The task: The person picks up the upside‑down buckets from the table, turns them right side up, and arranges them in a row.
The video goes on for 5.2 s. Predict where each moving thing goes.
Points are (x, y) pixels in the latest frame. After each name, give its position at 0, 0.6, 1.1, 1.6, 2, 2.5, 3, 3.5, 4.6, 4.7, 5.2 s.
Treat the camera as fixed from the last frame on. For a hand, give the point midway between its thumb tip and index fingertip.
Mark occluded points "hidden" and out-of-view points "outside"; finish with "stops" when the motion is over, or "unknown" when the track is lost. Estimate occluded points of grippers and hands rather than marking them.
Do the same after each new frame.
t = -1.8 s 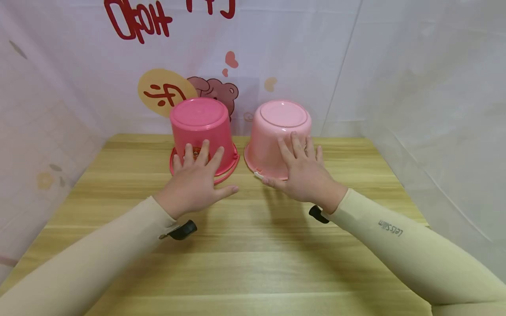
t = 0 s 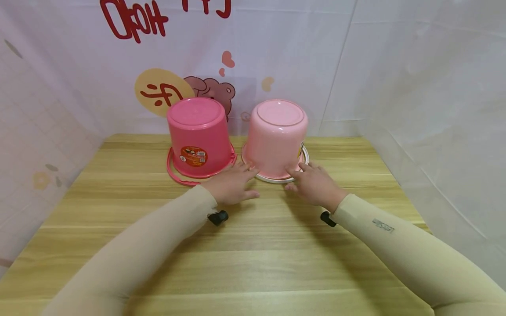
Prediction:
right hand: (286, 177) (285, 179) (284, 181) (283, 185) (283, 186) (282, 187) (282, 187) (283, 187) (286, 184) (286, 184) (287, 178)

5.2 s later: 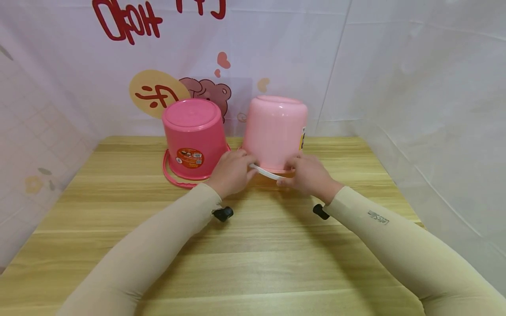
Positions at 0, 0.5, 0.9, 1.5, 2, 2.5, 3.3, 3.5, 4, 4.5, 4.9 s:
light pink bucket: (274, 135) (274, 132) (276, 128) (275, 125) (272, 127) (268, 133) (268, 151) (268, 152) (272, 154) (271, 152) (269, 149)
left hand: (258, 170) (258, 162) (259, 155) (258, 148) (260, 144) (258, 135) (255, 129) (255, 129) (251, 129) (249, 124) (244, 119)
right hand: (284, 179) (286, 173) (284, 169) (289, 158) (287, 150) (286, 139) (285, 132) (285, 131) (293, 121) (294, 113) (295, 116)

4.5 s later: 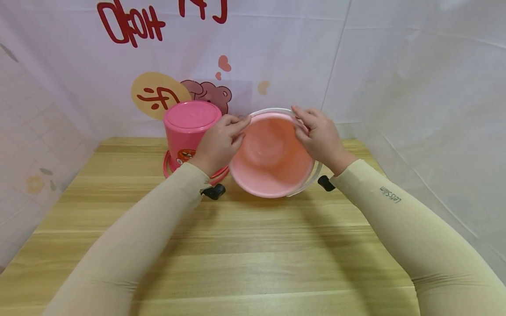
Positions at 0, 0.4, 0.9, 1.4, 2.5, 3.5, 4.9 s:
light pink bucket: (271, 154) (269, 150) (266, 148) (269, 144) (268, 143) (267, 138) (267, 135)
left hand: (249, 126) (244, 120) (242, 119) (239, 126) (238, 120) (237, 120) (242, 134)
right hand: (294, 115) (295, 118) (295, 120) (300, 117) (303, 119) (302, 117) (297, 129)

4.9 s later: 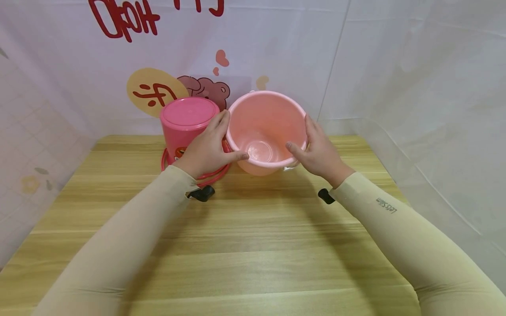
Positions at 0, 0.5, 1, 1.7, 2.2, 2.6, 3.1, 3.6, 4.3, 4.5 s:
left hand: (240, 131) (239, 128) (245, 126) (245, 121) stops
right hand: (297, 126) (290, 134) (289, 131) (284, 126) (283, 122) stops

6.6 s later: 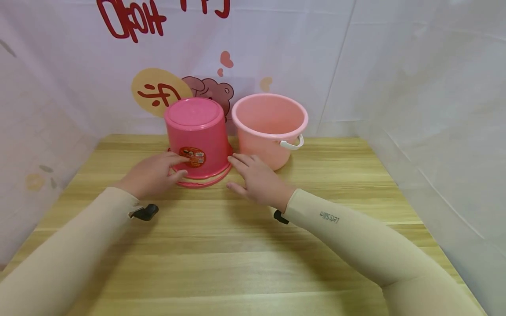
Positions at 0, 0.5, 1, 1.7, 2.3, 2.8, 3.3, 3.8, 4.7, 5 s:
dark pink bucket: (198, 138) (198, 138) (198, 138) (199, 137) (197, 141) (198, 141) (198, 136) (195, 133) (189, 123) (188, 125)
left hand: (188, 169) (178, 173) (178, 175) (178, 177) (177, 180) (172, 179) (172, 175) (167, 169) (159, 148) (158, 145)
right hand: (227, 172) (218, 177) (217, 178) (219, 181) (221, 178) (225, 177) (217, 175) (215, 169) (207, 147) (206, 147)

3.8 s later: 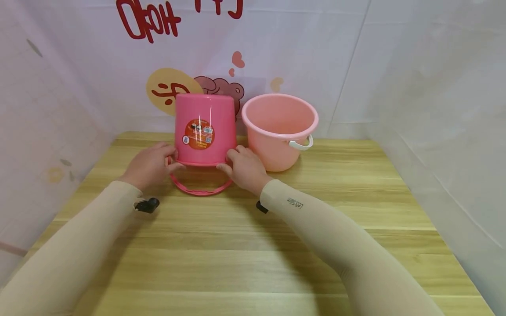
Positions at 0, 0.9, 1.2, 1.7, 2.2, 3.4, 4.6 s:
dark pink bucket: (206, 131) (201, 121) (200, 123) (201, 127) (199, 134) (195, 149) (192, 146)
left hand: (178, 166) (171, 145) (169, 143) (168, 138) (166, 133) (162, 131) (157, 118)
right hand: (224, 167) (217, 146) (216, 146) (212, 145) (211, 143) (216, 131) (220, 126)

